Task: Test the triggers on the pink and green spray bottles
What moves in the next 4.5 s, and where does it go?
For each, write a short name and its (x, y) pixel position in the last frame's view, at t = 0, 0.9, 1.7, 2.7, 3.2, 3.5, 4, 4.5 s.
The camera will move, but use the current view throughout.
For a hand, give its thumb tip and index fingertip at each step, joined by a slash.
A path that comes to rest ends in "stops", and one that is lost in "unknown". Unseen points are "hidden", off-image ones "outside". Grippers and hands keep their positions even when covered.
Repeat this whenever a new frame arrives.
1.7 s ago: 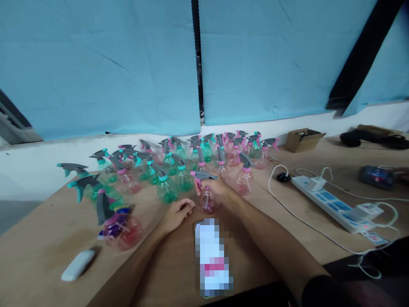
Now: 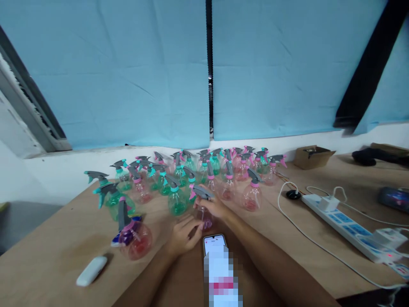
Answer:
pink spray bottle: (204, 211) (165, 224) (158, 217) stops
green spray bottle: (176, 199) (176, 199) (183, 201) (214, 206) (214, 206) (214, 207) (213, 206) (206, 205)
left hand: (202, 228)/(206, 227) (205, 232)/(209, 234) (198, 226)/(197, 235) (203, 217)/(200, 229) (203, 218)/(200, 229) (203, 219)/(200, 230) stops
right hand: (197, 202)/(193, 196) (163, 217)/(163, 205) (181, 191)/(179, 183) (209, 194)/(202, 192) (209, 195)/(202, 194) (209, 195)/(204, 195) (207, 194)/(201, 194) (198, 193)/(195, 190)

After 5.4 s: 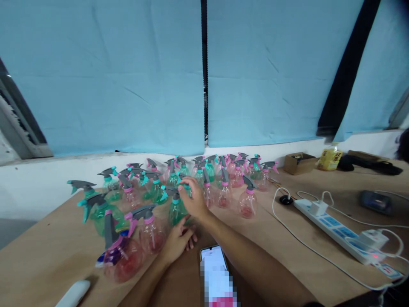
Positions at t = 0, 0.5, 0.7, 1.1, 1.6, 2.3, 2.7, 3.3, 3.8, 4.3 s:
green spray bottle: (191, 197) (191, 198) (192, 200) (206, 211) (206, 213) (209, 217) (209, 216) (207, 216) (201, 207) (191, 201)
left hand: (195, 227)/(193, 217) (191, 221)/(185, 210) (191, 222)/(189, 220) (191, 223)/(190, 226) (192, 224)/(191, 227) (192, 228)/(193, 232) (193, 229)/(193, 234) (193, 229)/(194, 234) (198, 235)/(204, 227) (200, 228)/(202, 219)
right hand: (181, 189)/(179, 184) (189, 183)/(190, 178) (192, 185)/(191, 181) (206, 193)/(210, 182) (201, 203)/(193, 195) (202, 205)/(195, 202) (203, 204)/(195, 201) (201, 204)/(195, 203) (195, 199)/(192, 193) (184, 197)/(187, 197)

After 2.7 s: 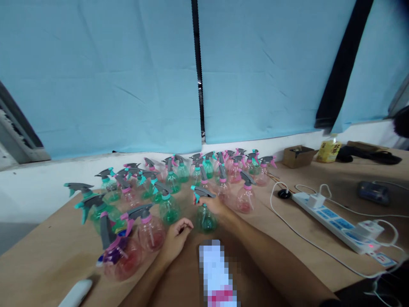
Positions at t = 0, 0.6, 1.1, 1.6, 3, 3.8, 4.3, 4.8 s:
green spray bottle: (206, 213) (204, 213) (198, 204) (189, 199) (186, 195) stops
pink spray bottle: (204, 182) (204, 182) (204, 182) (204, 182) (207, 206) (205, 213) stops
left hand: (191, 227)/(192, 231) (191, 227)/(193, 231) (196, 232)/(202, 224) (198, 225)/(200, 216) (194, 221)/(194, 213) (195, 222)/(197, 226) stops
right hand: (200, 201)/(192, 199) (198, 202)/(193, 201) (193, 197)/(189, 191) (182, 195)/(184, 195) (200, 195)/(194, 192) (202, 204)/(196, 206) stops

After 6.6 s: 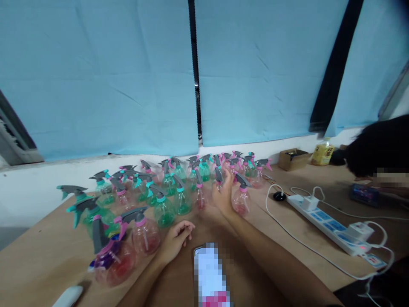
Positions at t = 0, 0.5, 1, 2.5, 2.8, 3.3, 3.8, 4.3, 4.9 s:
pink spray bottle: (219, 187) (218, 196) (205, 217) (200, 216) (202, 215) (220, 194) (218, 192) stops
pink spray bottle: (242, 198) (242, 198) (242, 198) (242, 198) (242, 198) (242, 198) (242, 198) (239, 201) (213, 213)
left hand: (193, 226)/(194, 230) (192, 225)/(194, 228) (192, 225)/(194, 228) (192, 227)/(195, 230) (192, 227)/(194, 229) (192, 226)/(193, 223) (192, 227)/(194, 224) (192, 226)/(193, 220) (192, 226)/(192, 218)
right hand: (217, 183)/(223, 169) (213, 186)/(220, 172) (198, 206)/(192, 204) (197, 204)/(192, 203) (200, 202)/(192, 197) (218, 187)/(219, 175) (214, 181)/(218, 172) (226, 173)/(228, 161) (207, 194)/(203, 193)

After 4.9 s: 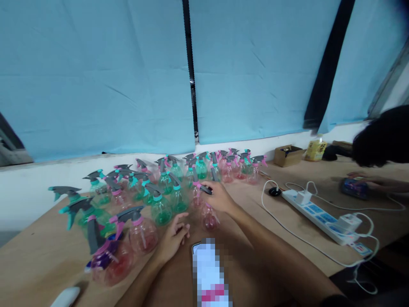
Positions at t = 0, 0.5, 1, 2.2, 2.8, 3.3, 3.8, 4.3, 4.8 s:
pink spray bottle: (210, 210) (207, 211) (204, 212) (201, 211) (218, 213) (245, 201) stops
left hand: (189, 224)/(189, 216) (189, 225)/(190, 217) (190, 227)/(194, 228) (191, 227)/(193, 230) (176, 231)/(178, 233) (152, 247)/(149, 252) (161, 250)/(155, 263) (169, 248)/(163, 262) (168, 251)/(162, 264)
right hand: (204, 192)/(199, 191) (199, 202)/(192, 197) (199, 202)/(193, 202) (195, 200)/(187, 198) (213, 201)/(209, 193) (243, 187)/(245, 183) (248, 178)/(251, 173) (155, 215)/(152, 205) (145, 212)/(149, 210)

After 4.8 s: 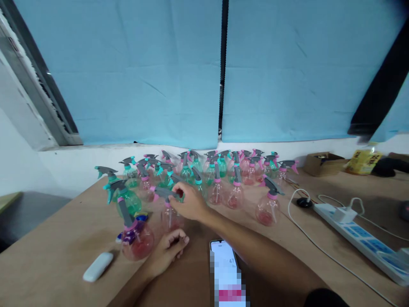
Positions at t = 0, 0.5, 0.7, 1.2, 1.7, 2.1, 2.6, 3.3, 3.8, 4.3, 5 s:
pink spray bottle: (170, 214) (218, 206) (221, 210) (224, 211) (221, 213) (220, 213) (220, 212) (194, 215) (162, 215) stops
green spray bottle: (178, 184) (178, 184) (178, 184) (178, 184) (178, 184) (178, 184) (178, 184) (178, 184) (178, 184) (181, 198) (208, 208)
left hand: (190, 238)/(182, 249) (189, 241)/(179, 254) (189, 241)/(182, 254) (189, 242)/(183, 254) (191, 238)/(185, 251) (192, 237)/(186, 250) (192, 236)/(186, 250) (189, 243)/(189, 251) (187, 235)/(190, 226) (182, 228)/(182, 231) (185, 228)/(184, 232)
right hand: (171, 198)/(175, 196) (211, 188)/(218, 188) (212, 194)/(213, 186) (217, 202)/(214, 200) (216, 202)/(210, 201) (214, 202)/(210, 201) (213, 201)/(208, 199) (191, 202)/(189, 198) (170, 204)/(168, 190) (178, 186)/(176, 176) (204, 194)/(204, 182)

